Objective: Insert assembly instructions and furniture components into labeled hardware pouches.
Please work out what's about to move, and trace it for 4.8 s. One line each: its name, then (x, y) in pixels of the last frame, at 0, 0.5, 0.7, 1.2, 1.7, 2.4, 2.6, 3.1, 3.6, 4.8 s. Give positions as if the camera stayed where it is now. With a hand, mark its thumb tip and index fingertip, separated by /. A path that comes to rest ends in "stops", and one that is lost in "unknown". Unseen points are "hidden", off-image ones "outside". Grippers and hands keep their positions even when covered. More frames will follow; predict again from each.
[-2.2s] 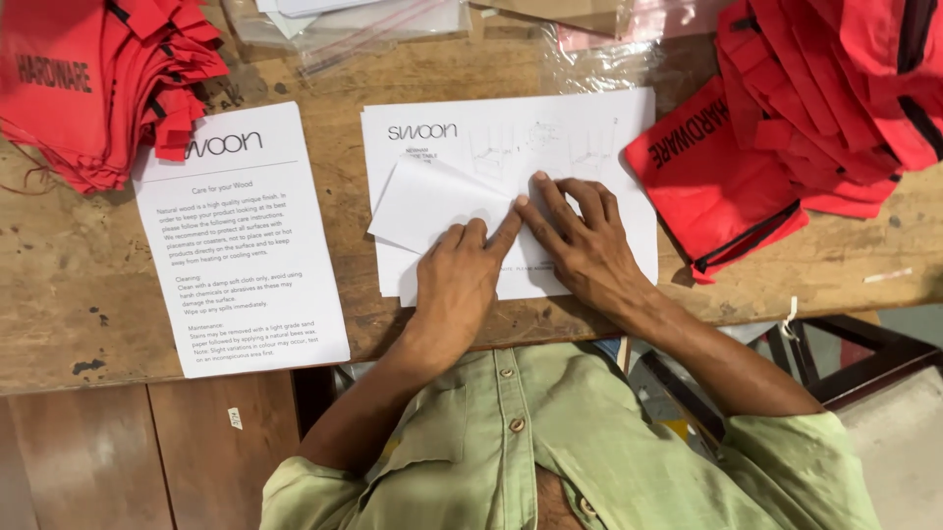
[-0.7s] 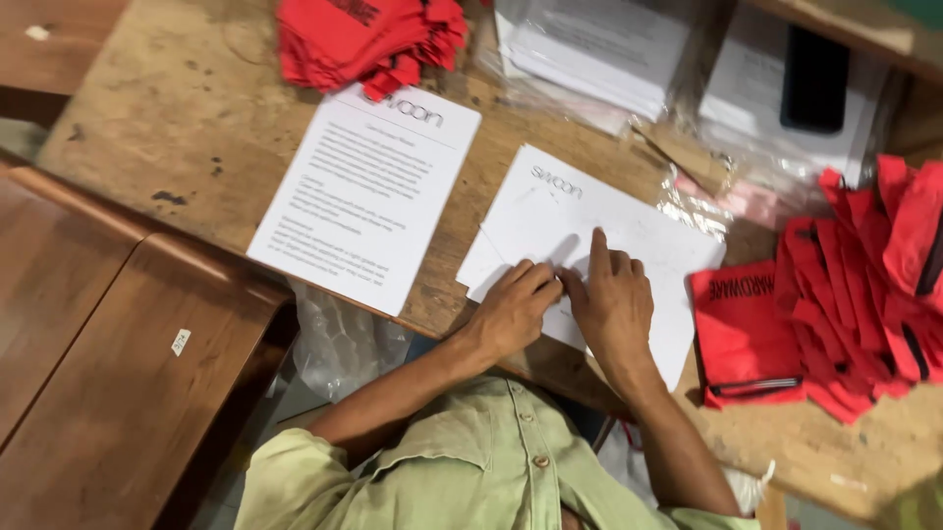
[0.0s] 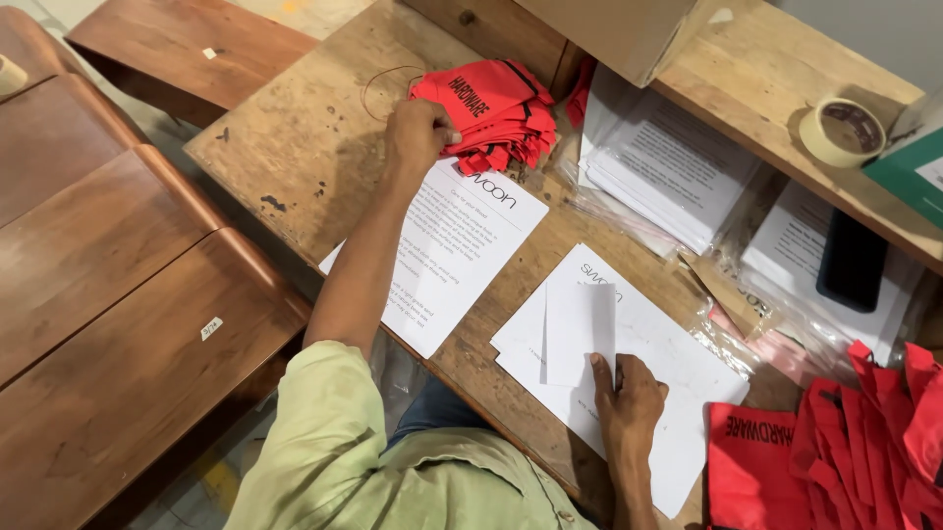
folded white paper: (581, 333) (642, 337) (650, 328) (644, 324) (622, 299) (623, 309) (620, 306) (654, 306) (633, 389) (591, 398)
red HARDWARE zip pouch: (471, 97) (535, 232) (520, 260) (561, 335) (560, 309) (559, 290) (557, 309) (573, 292) (568, 294) (582, 284)
left hand: (454, 134)/(450, 127) (467, 257)/(493, 242) (433, 267)/(465, 258) (512, 320)/(563, 306) (542, 273)/(550, 256) (612, 351)/(624, 334) (610, 350)/(615, 335) (578, 383)/(577, 362) (584, 340)/(581, 334) (604, 336)/(603, 333)
right hand: (594, 358)/(608, 375) (655, 364)/(696, 354) (657, 360)/(659, 342) (650, 359)/(646, 344) (614, 344)/(603, 338) (629, 351)/(609, 346) (629, 351)/(614, 349) (627, 335)/(634, 333) (641, 420)/(651, 400) (603, 421)/(593, 394)

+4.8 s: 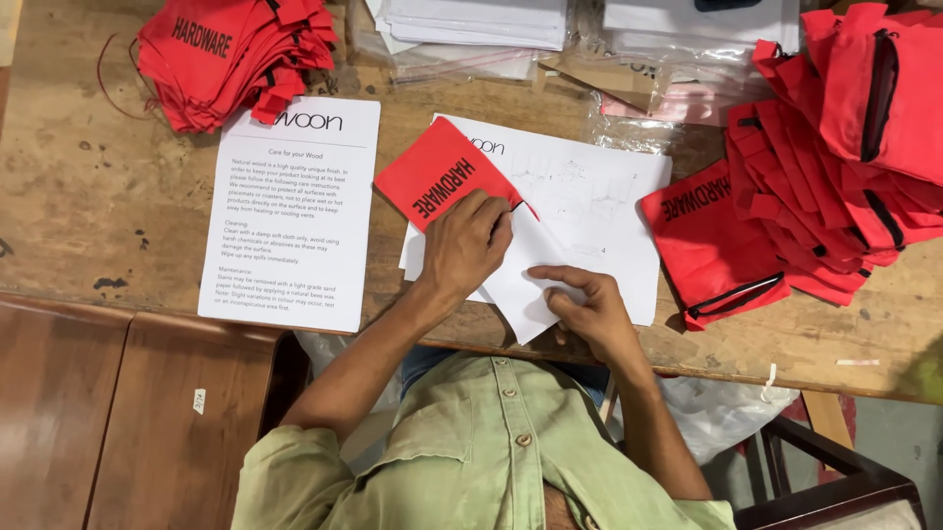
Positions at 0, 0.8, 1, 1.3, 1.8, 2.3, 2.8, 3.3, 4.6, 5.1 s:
folded white paper: (530, 280) (525, 271) (530, 270) (542, 263) (547, 263) (544, 252) hidden hidden hidden hidden
red HARDWARE zip pouch: (445, 184) (473, 180) (475, 187) (478, 179) (488, 194) (517, 230) (931, 116) (863, 125) hidden hidden
left hand: (506, 217)/(505, 214) (488, 249)/(501, 228) (502, 255)/(512, 235) (505, 248)/(513, 230) (523, 262)/(530, 240) (523, 258)/(532, 238) (524, 278)/(525, 251) (509, 321)/(516, 278) (447, 270)/(399, 205) (448, 297)/(406, 224)
right hand: (550, 295)/(531, 275) (549, 276)/(536, 272) (546, 269)/(545, 253) (551, 293)/(581, 239) (550, 282)/(542, 265) (537, 250)/(587, 213) (807, 209)/(840, 185) (572, 388)/(564, 327) (571, 314)/(578, 262) (571, 316)/(580, 263)

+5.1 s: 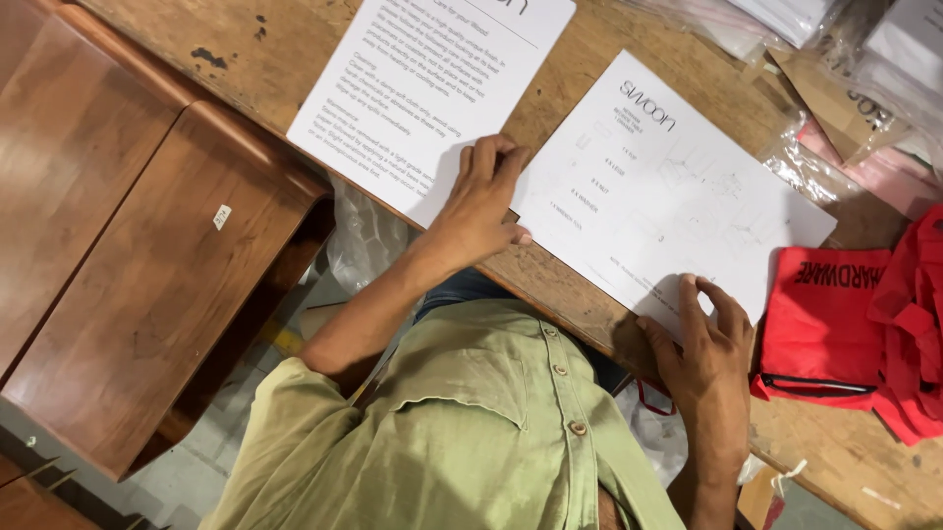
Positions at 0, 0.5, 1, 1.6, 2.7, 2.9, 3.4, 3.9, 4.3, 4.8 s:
Swoon assembly instruction sheet: (666, 203) (666, 205) (614, 180) (681, 167) (684, 163) (718, 122) (435, 127) (413, 123) (607, 173) (729, 193)
Swoon wood care sheet: (427, 81) (427, 81) (427, 81) (427, 81) (419, 74) (414, 96) (313, 162) (284, 129) (608, 161) (723, 185)
left hand: (529, 244)/(527, 150) (539, 228)/(543, 187) (557, 215)/(553, 156) (375, 218)/(440, 168) (391, 194)/(389, 177) (361, 214)/(390, 206) (337, 239)/(347, 221) (333, 193)/(267, 148) (401, 198)/(391, 164) (559, 163)/(575, 137)
right hand: (645, 322)/(685, 277) (645, 320)/(679, 276) (668, 243)/(677, 225) (688, 236)/(684, 256) (681, 234)/(679, 248) (719, 234)/(723, 220) (476, 218)/(456, 159) (460, 223)/(454, 130) (719, 158)/(767, 79) (825, 218)/(884, 166)

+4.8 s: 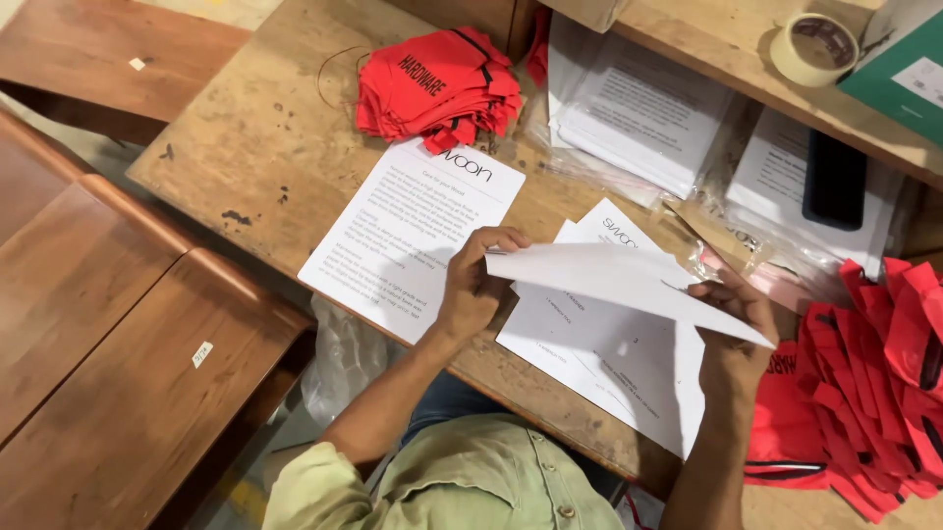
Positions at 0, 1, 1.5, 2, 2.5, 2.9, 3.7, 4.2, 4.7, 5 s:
Swoon assembly instruction sheet: (626, 283) (613, 281) (611, 267) (613, 268) (548, 269) (544, 269) (537, 294) (556, 295) (587, 251) (582, 253)
Swoon wood care sheet: (626, 283) (612, 281) (610, 268) (577, 268) (548, 269) (545, 269) (538, 295) (556, 296) (587, 251) (582, 253)
left hand: (504, 266)/(513, 245) (503, 244)/(500, 240) (506, 228)/(498, 224) (514, 246)/(532, 252) (508, 247)/(528, 257) (508, 249)/(524, 266) (501, 283)/(516, 233) (525, 265)/(547, 221) (581, 356)/(584, 307) (562, 355)/(566, 320)
right hand: (700, 303)/(727, 266) (674, 304)/(698, 272) (688, 300)/(696, 295) (675, 312)/(686, 293) (561, 336)/(536, 310) (545, 351)/(530, 310) (565, 277)/(585, 242) (618, 360)/(650, 324) (624, 281)/(615, 276) (609, 300)/(651, 263)

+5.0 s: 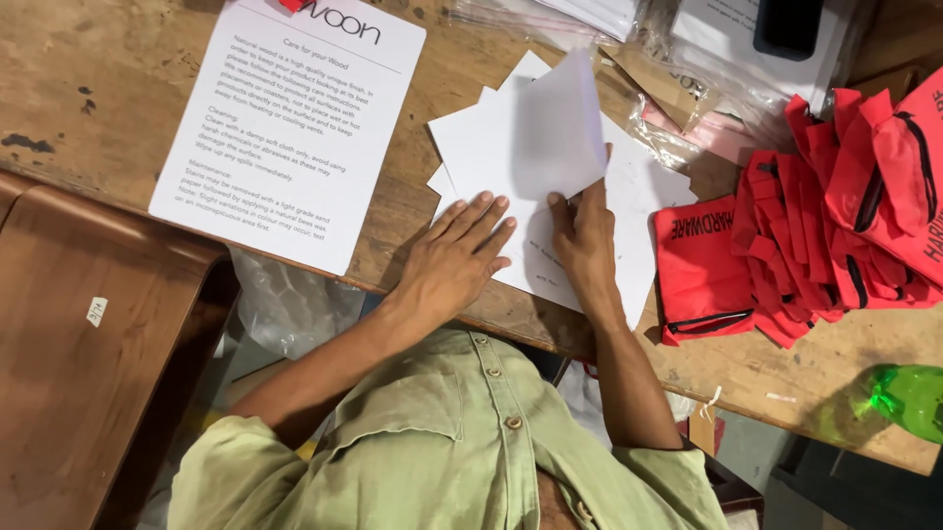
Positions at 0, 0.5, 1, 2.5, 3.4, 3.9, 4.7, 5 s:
Swoon assembly instruction sheet: (523, 140) (489, 159) (490, 160) (494, 161) (528, 174) (553, 196) (580, 191) (583, 183)
Swoon wood care sheet: (523, 140) (489, 159) (490, 160) (494, 161) (528, 174) (553, 196) (580, 191) (583, 183)
red HARDWARE zip pouch: outside outside outside outside outside outside outside (647, 202)
left hand: (507, 264)/(510, 222) (472, 252)/(471, 234) (474, 254)/(473, 232) (502, 227)/(543, 196) (519, 132)/(532, 137) outside outside (520, 163)/(574, 164)
right hand: (556, 195)/(602, 146) (537, 218)/(507, 178) (526, 220)/(501, 179) (550, 258)/(558, 223) (521, 206)/(543, 183) (583, 205)/(580, 198) (585, 218)/(650, 182) (558, 229)/(556, 199)

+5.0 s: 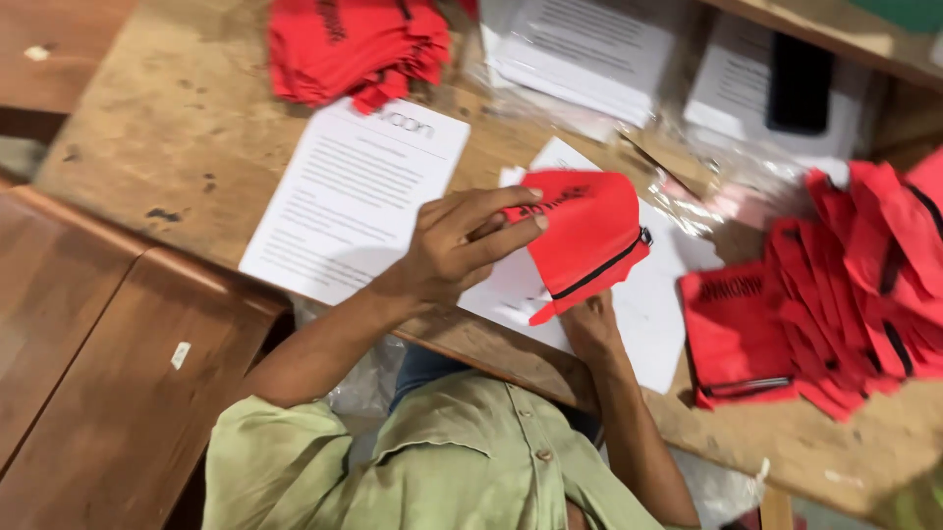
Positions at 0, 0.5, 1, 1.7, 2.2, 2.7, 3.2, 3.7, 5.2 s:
Swoon assembly instruction sheet: (582, 240) (583, 226) (585, 210) (546, 199) (561, 188) (613, 161) (598, 173) (586, 182) (556, 294)
Swoon wood care sheet: (582, 240) (583, 226) (585, 210) (546, 199) (561, 188) (613, 161) (598, 173) (586, 182) (556, 294)
red HARDWARE zip pouch: (582, 233) (544, 193) (550, 187) (453, 234) (453, 232) (493, 242) (475, 232) (481, 216) (476, 209)
left hand: (505, 219)/(541, 214) (555, 243)/(575, 208) (575, 265)/(576, 248) (553, 238)/(549, 220) (548, 242)/(551, 216) (500, 279)/(507, 253) (518, 270)/(511, 236) (495, 283)/(500, 260) (500, 249)/(492, 254)
right hand: (566, 283)/(563, 257) (559, 264)/(562, 256) (552, 275)/(554, 263) (557, 256)/(552, 243) (571, 231)/(568, 212) (608, 218)/(600, 211) (602, 220)/(598, 223) (581, 229)/(580, 222) (568, 304)/(574, 267)

